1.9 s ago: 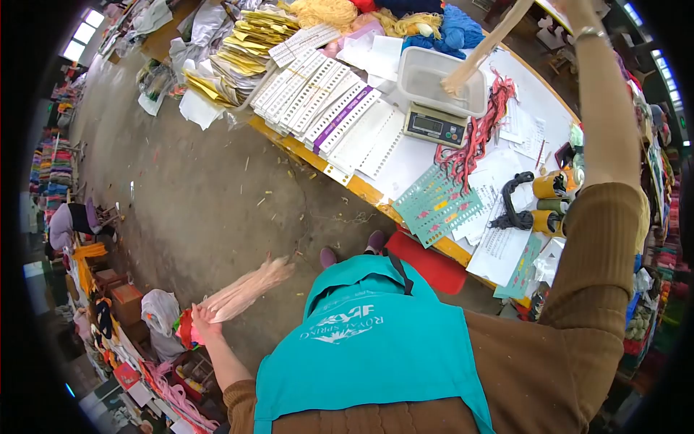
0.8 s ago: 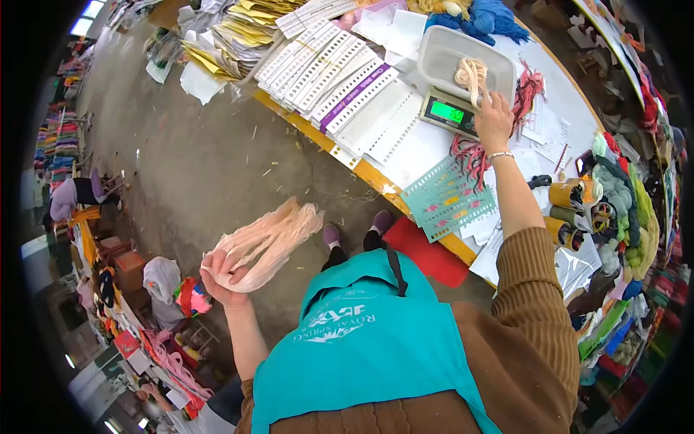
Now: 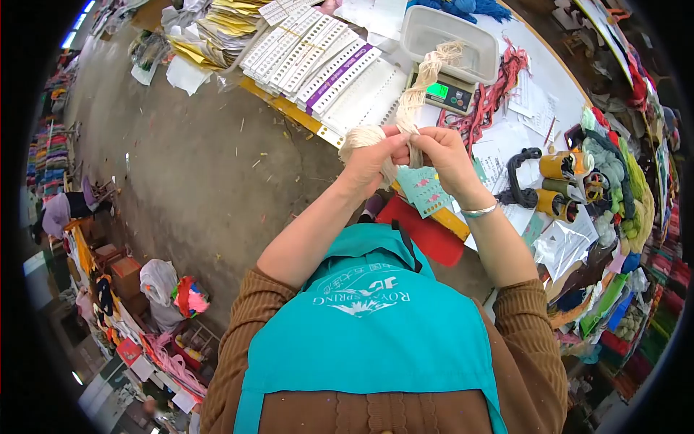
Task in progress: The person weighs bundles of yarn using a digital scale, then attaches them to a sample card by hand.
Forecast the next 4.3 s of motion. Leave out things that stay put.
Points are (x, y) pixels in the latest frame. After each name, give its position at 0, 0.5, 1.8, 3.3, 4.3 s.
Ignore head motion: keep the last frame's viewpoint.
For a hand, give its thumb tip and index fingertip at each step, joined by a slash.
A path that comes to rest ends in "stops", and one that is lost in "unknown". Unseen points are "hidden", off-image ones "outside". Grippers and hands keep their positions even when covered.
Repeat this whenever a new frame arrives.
large cream yarn skein: (363, 146) (353, 148) (295, 212) (225, 254) (276, 231)
small cream yarn bundle: (419, 92) (416, 92) (445, 90) (533, 3) (450, 59)
left hand: (403, 131)/(413, 130) (390, 133)/(397, 128) (213, 213)/(228, 228) (170, 282)/(177, 289) (226, 235)/(235, 238)
right hand: (414, 138)/(402, 143) (427, 124)/(414, 127) (569, 42)/(567, 47) unknown

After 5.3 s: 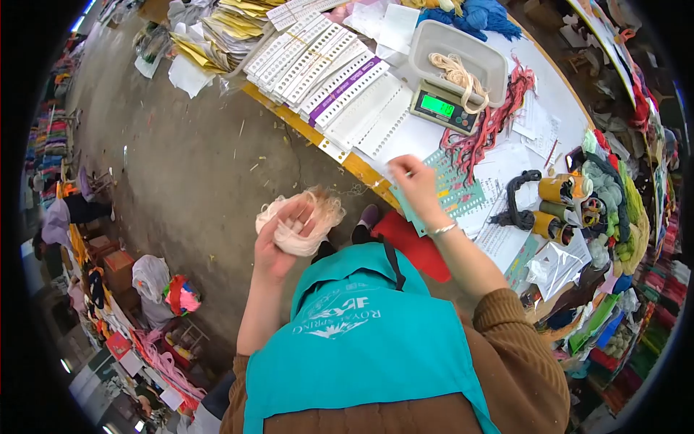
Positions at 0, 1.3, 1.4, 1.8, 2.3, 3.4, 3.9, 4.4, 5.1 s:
large cream yarn skein: (298, 220) (311, 207) (310, 207) (304, 204) (304, 204) hidden hidden (245, 267) (264, 241)
left hand: (272, 218)/(294, 201) (334, 208)/(346, 190) (333, 208)/(345, 191) (329, 207)/(339, 190) (322, 202)/(333, 187) unknown
right hand: (393, 168)/(394, 164) (344, 209)/(345, 210) (343, 210)/(344, 210) (341, 208)/(343, 209) (338, 200)/(339, 205) unknown

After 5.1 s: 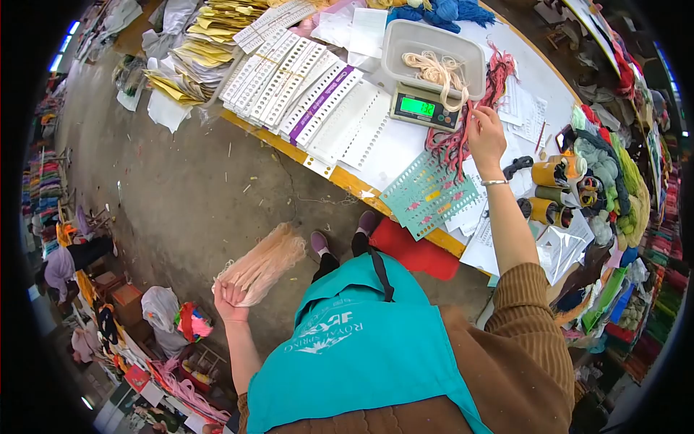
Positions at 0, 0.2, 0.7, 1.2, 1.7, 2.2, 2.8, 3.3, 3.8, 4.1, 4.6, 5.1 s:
large cream yarn skein: (261, 266) (262, 265) (268, 262) (252, 269) (233, 275) (244, 287) (182, 284) (205, 314) (240, 316) (248, 313) (246, 298) (263, 287)
small cream yarn bundle: (439, 75) (439, 75) (437, 73) (409, 109) (308, 234) (314, 246) (430, 203) (356, 222) (310, 267) (322, 260) (322, 256) (330, 248)
left hand: (215, 280)/(223, 288) (217, 279)/(224, 287) (221, 276)/(228, 281) (217, 260)/(237, 244) (226, 269)/(265, 253) (247, 278)/(266, 286) (136, 294)/(138, 297) (178, 288)/(189, 287) (214, 283)/(218, 296) (234, 302)/(268, 273) (244, 299)/(283, 276) (279, 300)/(289, 269)
right hand: (474, 122)/(474, 112) (471, 127)/(473, 115) (454, 113)/(454, 103) (412, 161)/(415, 173) (256, 297)/(256, 290) (299, 294)/(301, 296) (493, 195)/(490, 196) (302, 238)/(310, 234) (274, 317)/(281, 311) (275, 323)/(278, 312) (263, 310)/(264, 307) (291, 296)/(291, 292)

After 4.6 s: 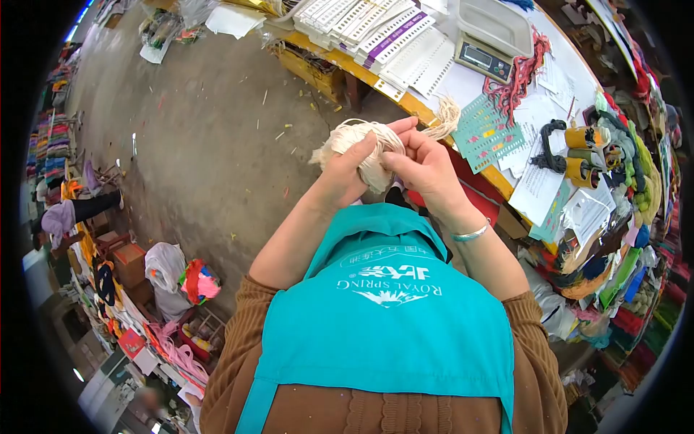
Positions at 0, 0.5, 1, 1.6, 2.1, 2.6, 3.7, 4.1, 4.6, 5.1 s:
large cream yarn skein: (360, 146) (378, 140) (385, 134) (284, 173) (255, 224) (234, 253) (319, 171) (332, 166) (361, 146) (384, 129)
small cream yarn bundle: (436, 125) (439, 122) (447, 118) (477, 41) (566, 27) outside (503, 25) (504, 26) (505, 25) (519, 25)
left hand: (373, 131)/(408, 126) (406, 147)/(411, 125) (399, 142)/(410, 130) (202, 225)/(206, 232) (186, 267)/(191, 263) (188, 253)/(197, 254) (265, 182)/(275, 168) (278, 178)/(287, 177) (307, 159)/(320, 145) (343, 132)/(362, 122)
right hand: (389, 153)/(387, 154) (411, 154)/(412, 147) (429, 136)/(422, 145) outside unknown

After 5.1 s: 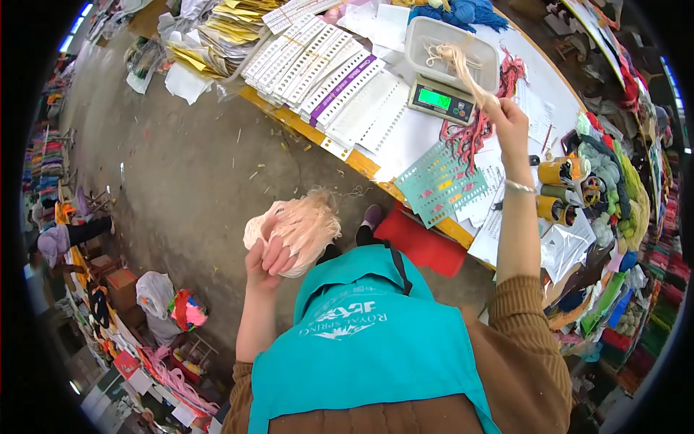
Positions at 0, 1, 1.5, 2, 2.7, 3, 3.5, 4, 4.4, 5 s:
large cream yarn skein: (295, 230) (294, 252) (284, 266) (252, 244) (185, 207) (274, 202) (402, 172) (396, 157) (412, 154) (413, 157)
small cream yarn bundle: (464, 74) (324, 266) (317, 273) (366, 289) (488, 360) (543, 307) (513, 225) (508, 207) (503, 201) (491, 199)
left hand: (258, 237)/(272, 228) (327, 261)/(339, 255) (320, 274)/(330, 268) (175, 211)/(173, 225) (169, 184)/(174, 184) (233, 173)/(246, 165) (412, 148)/(415, 146) (433, 162)/(431, 159) (445, 162)/(443, 161) (447, 147)/(444, 149)
right hand: (489, 105)/(488, 108) (348, 272)/(333, 273) (339, 278)/(329, 269) (443, 332)/(439, 329) (530, 361)/(523, 363) (592, 320)/(585, 319) (459, 162)/(455, 166) (455, 172)/(452, 175) (444, 167)/(440, 169) (455, 154)/(454, 155)

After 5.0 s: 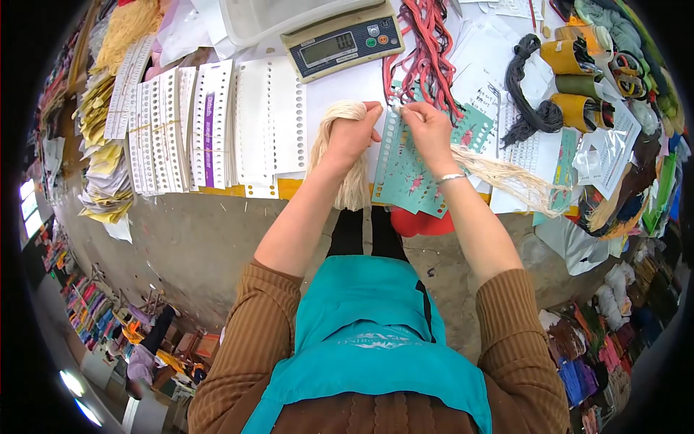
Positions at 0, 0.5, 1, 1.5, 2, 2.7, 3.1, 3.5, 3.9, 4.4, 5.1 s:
large cream yarn skein: (343, 157) (351, 157) (355, 156) (368, 158) (369, 155) (365, 158) (360, 158) (361, 160) stops
green punched sample card: (406, 163) (407, 160) (409, 165) (419, 166) (430, 166) (443, 174) (441, 174) (420, 166) stops
left hand: (384, 110)/(383, 113) (393, 117)/(394, 113) (404, 118)/(401, 115) (413, 108)/(414, 106) (420, 111)/(419, 115) (410, 103)/(409, 109) (391, 92)/(386, 97) (386, 89)/(386, 97) (401, 121)/(414, 107) (398, 108)/(396, 112) (385, 103)/(399, 103)
right hand: (404, 110)/(405, 110) (405, 118)/(405, 118) (409, 121)/(411, 116) (422, 112)/(426, 110) (426, 113)/(429, 113) (430, 120)/(438, 101) (429, 119)/(436, 101) (404, 123)/(418, 104) (410, 115)/(422, 103) stops

